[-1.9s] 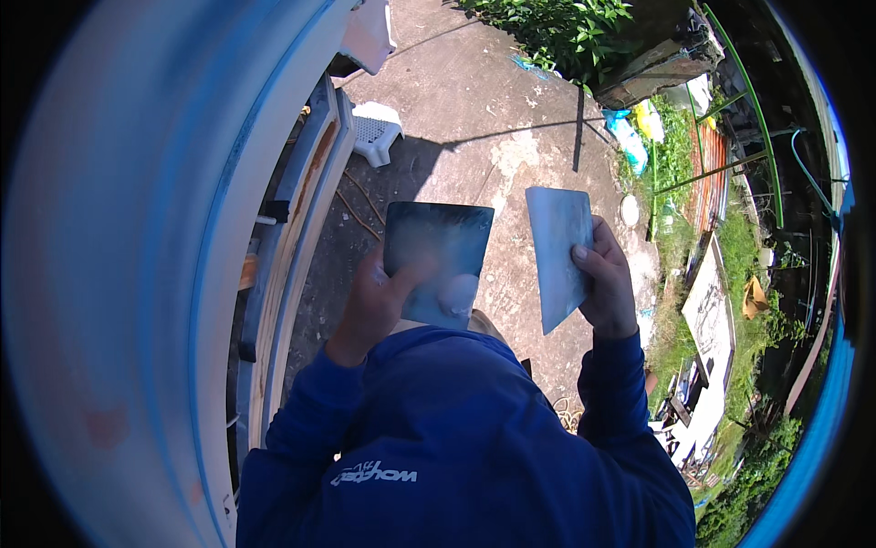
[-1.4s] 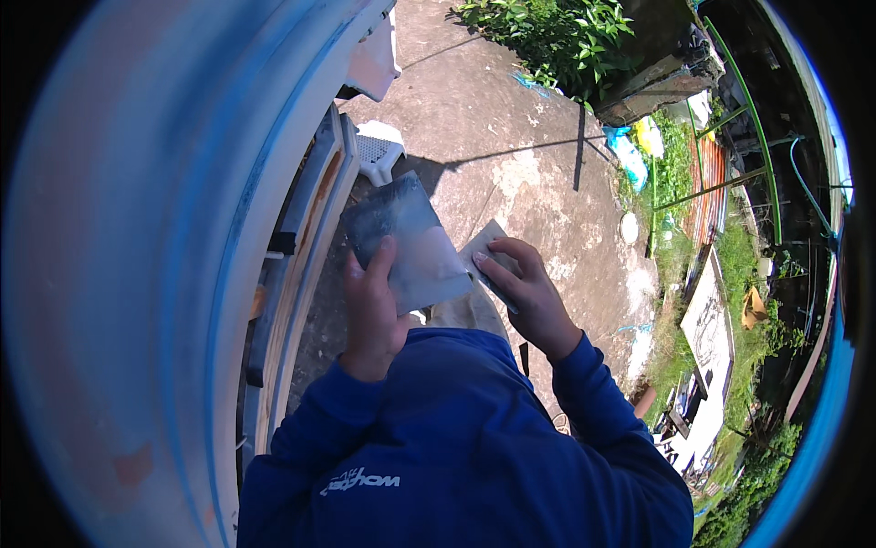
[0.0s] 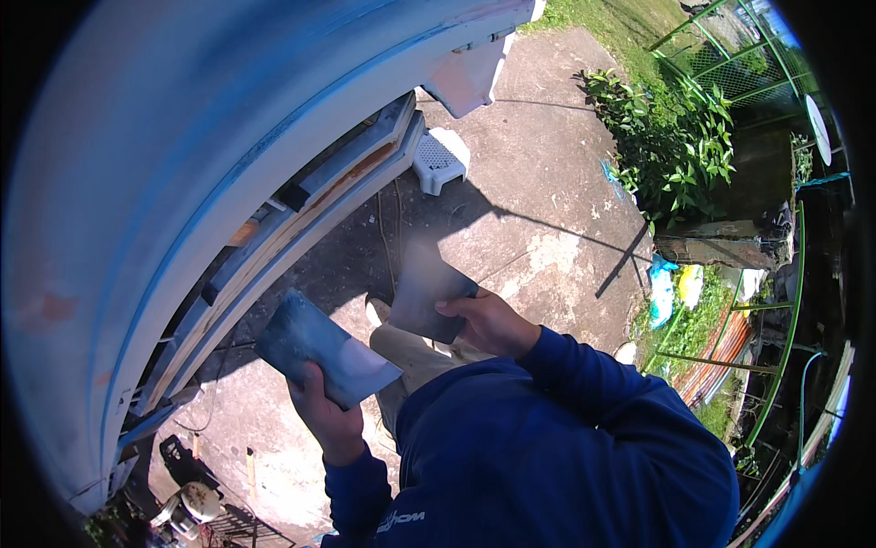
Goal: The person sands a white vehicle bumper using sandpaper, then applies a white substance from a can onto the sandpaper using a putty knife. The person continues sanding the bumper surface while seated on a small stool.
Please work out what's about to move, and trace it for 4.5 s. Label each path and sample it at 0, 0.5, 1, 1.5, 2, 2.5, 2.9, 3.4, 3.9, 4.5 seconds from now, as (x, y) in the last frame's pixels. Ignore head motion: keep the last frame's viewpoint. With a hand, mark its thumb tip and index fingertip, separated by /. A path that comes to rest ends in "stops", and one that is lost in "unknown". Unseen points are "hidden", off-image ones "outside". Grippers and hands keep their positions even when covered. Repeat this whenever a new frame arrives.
dark metal mixing plate with pink putty: (326, 351) (350, 348) (313, 340) (336, 316) (346, 330) (378, 274) (403, 236) (398, 220) (395, 222) (380, 227)
pale metal scraper plate: (431, 295) (305, 294) (283, 320) (302, 300) (311, 316) (349, 243) (384, 200) (376, 186) (364, 202) (343, 216)
small black putty spreader: (209, 293) (209, 293) (209, 293) (209, 293) (245, 288) (419, 204) (461, 206) (469, 196) (448, 215) (440, 202)
left hand: (298, 368)/(300, 339) (345, 357)/(335, 343) (312, 349)/(304, 340) (337, 323)/(327, 317) (348, 337)/(334, 332) (372, 288)/(357, 276) (400, 247)/(386, 233) (395, 231)/(378, 216) (396, 237)/(375, 221) (386, 241)/(364, 228)
right hand: (441, 301)/(424, 286) (322, 288)/(312, 296) (311, 281)/(304, 278) (242, 290)/(232, 288) (250, 282)/(238, 277) (424, 206)/(416, 198) (463, 206)/(458, 200) (472, 203)/(474, 190) (456, 225)/(453, 224) (453, 205)/(446, 201)

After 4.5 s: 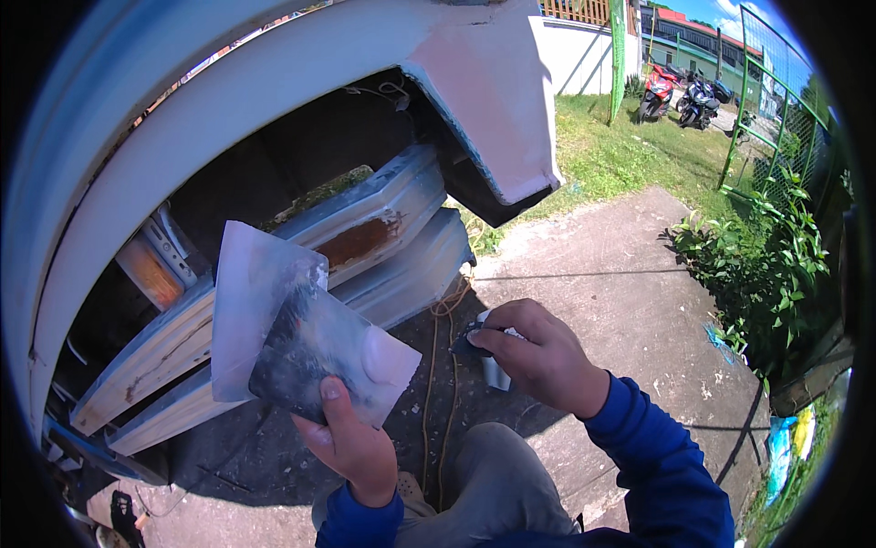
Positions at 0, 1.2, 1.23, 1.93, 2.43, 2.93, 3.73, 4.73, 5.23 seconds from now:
dark metal mixing plate with pink putty: (333, 359) (336, 391) (336, 390) (331, 381) (335, 379) (324, 383) (327, 385) stops
pale metal scraper plate: (260, 301) (277, 329) (277, 329) (279, 321) (287, 314) (274, 316) (278, 315) (282, 319) (288, 316)
small black putty spreader: (469, 340) (505, 4) (505, 3) (505, 5) (538, 5) (502, 5) (506, 11) (518, 19) (500, 44)
left hand: (328, 384)/(307, 353) (319, 414)/(308, 384) (319, 414)/(308, 384) (314, 399)/(303, 372) (318, 397)/(311, 373) (307, 400)/(300, 372) (307, 401)/(300, 373) (313, 406)/(304, 376) (315, 405)/(306, 375)
right hand: (498, 351)/(480, 335) (521, 15)/outside (522, 15)/outside (525, 23)/(516, 8) (540, 16)/(544, 23) (508, 14)/(510, 19) (511, 21)/(511, 24) (519, 29)/(519, 23) (515, 54)/(508, 41)

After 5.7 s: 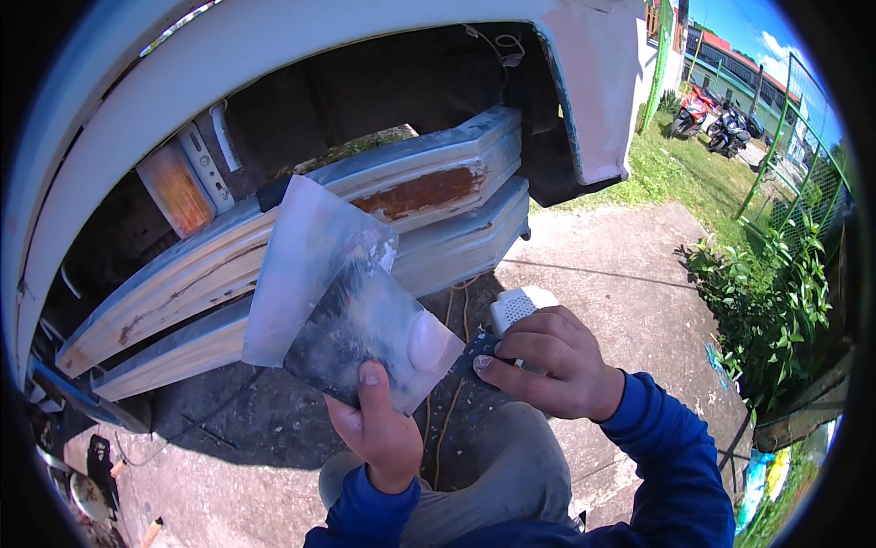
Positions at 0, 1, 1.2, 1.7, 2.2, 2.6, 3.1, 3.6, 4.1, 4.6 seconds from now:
dark metal mixing plate with pink putty: (372, 333) (327, 361) (329, 354) (317, 348) (316, 343) (320, 344) (326, 343) stops
pale metal scraper plate: (312, 260) (227, 287) (232, 279) (230, 271) (234, 264) (237, 263) (248, 263) (254, 261) stops
small black putty spreader: (478, 358) (606, 144) (636, 47) (620, 9) (623, 4) (621, 4) (635, 39) (632, 12) (620, 11) outside
left hand: (366, 368)/(339, 327) (315, 388)/(279, 354) (314, 382)/(283, 349) (299, 374)/(281, 342) (292, 369)/(279, 332) (297, 370)/(282, 333) (301, 368)/(290, 335) unknown
right hand: (510, 381)/(486, 368) (613, 148)/(605, 137) (643, 44)/(643, 40) outside/(632, 4) (640, 2)/(631, 4) outside (647, 38)/(642, 38) (634, 19)/(634, 12) (618, 17)/(612, 16) (610, 3)/(611, 2)

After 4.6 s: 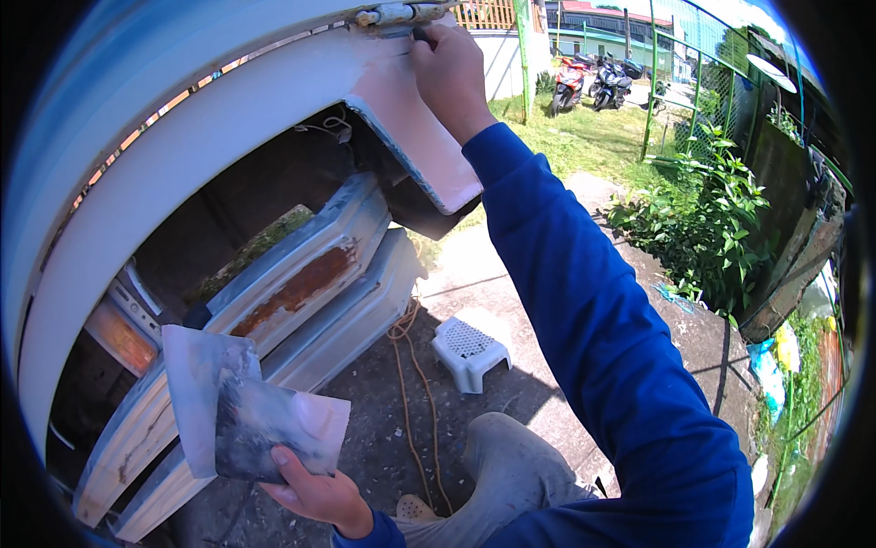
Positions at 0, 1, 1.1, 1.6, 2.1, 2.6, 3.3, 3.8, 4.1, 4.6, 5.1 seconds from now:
dark metal mixing plate with pink putty: (279, 430) (287, 430) (290, 430) (283, 433) (290, 428) (287, 430) (284, 432) (292, 429) (293, 431) (296, 427) (301, 427)
pale metal scraper plate: (201, 384) (208, 382) (210, 381) (207, 384) (217, 379) (214, 380) (209, 381) (221, 377) (221, 378) (226, 373) (231, 373)
small black putty spreader: (419, 34) (422, 38) (408, 39) (391, 58) (407, 56) (397, 41) (413, 44) (377, 56) (441, 45) (374, 54) (356, 81)
right hand: (417, 39)/(420, 36) (423, 46)/(423, 39) (406, 45)/(406, 35) (412, 70)/(395, 60) (433, 68)/(408, 59) (416, 53)/(405, 39) (409, 54)/(412, 53) (381, 67)/(383, 62) (442, 51)/(444, 38) (378, 65)/(373, 55) (369, 92)/(361, 84)

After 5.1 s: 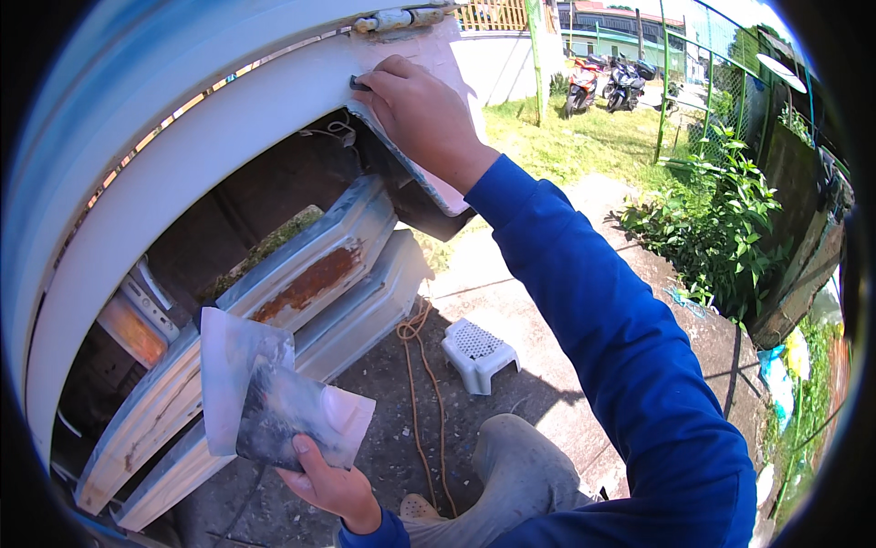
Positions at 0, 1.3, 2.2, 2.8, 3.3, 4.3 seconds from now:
dark metal mixing plate with pink putty: (302, 421) (309, 422) (348, 378) (324, 388) (333, 401) (331, 406)
pale metal scraper plate: (237, 366) (246, 366) (280, 319) (247, 333) (258, 347) (264, 352)
small black putty spreader: (360, 85) (441, 95) (434, 372) (462, 266) (419, 76) (459, 153)
left hand: (290, 441)/(272, 418) (299, 441)/(282, 420) (354, 402)/(321, 372) (321, 412)/(286, 385) (326, 429)/(300, 401) (321, 431)/(297, 406)
right hand: (373, 96)/(365, 88) (453, 90)/(445, 84) (463, 388)/(441, 379) (488, 271)/(470, 264) (435, 76)/(424, 68) (476, 162)/(458, 153)

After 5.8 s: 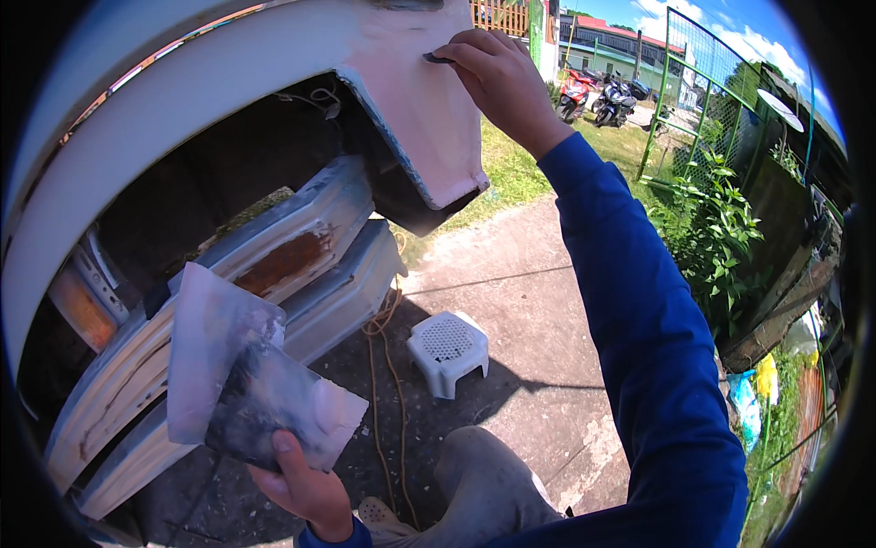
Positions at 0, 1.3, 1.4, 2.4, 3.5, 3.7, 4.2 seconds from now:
dark metal mixing plate with pink putty: (285, 408) (313, 389) (306, 390) (272, 404) (299, 390) (307, 383) (282, 396)
pale metal scraper plate: (215, 342) (241, 336) (230, 338) (201, 345) (235, 328) (249, 323) (209, 338)
small black putty spreader: (438, 58) (382, 401) (387, 394) (467, 168) (387, 372) (375, 379) (454, 163)
left hand: (272, 437)/(253, 406) (319, 414)/(282, 381) (311, 418)/(275, 386) (269, 428)/(240, 403) (302, 409)/(277, 375) (319, 407)/(290, 372) (279, 419)/(250, 392)
right hand: (454, 63)/(443, 55) (419, 411)/(392, 402) (424, 402)/(398, 392) (481, 177)/(473, 167) (426, 378)/(398, 367) (411, 394)/(381, 384) (471, 175)/(461, 159)

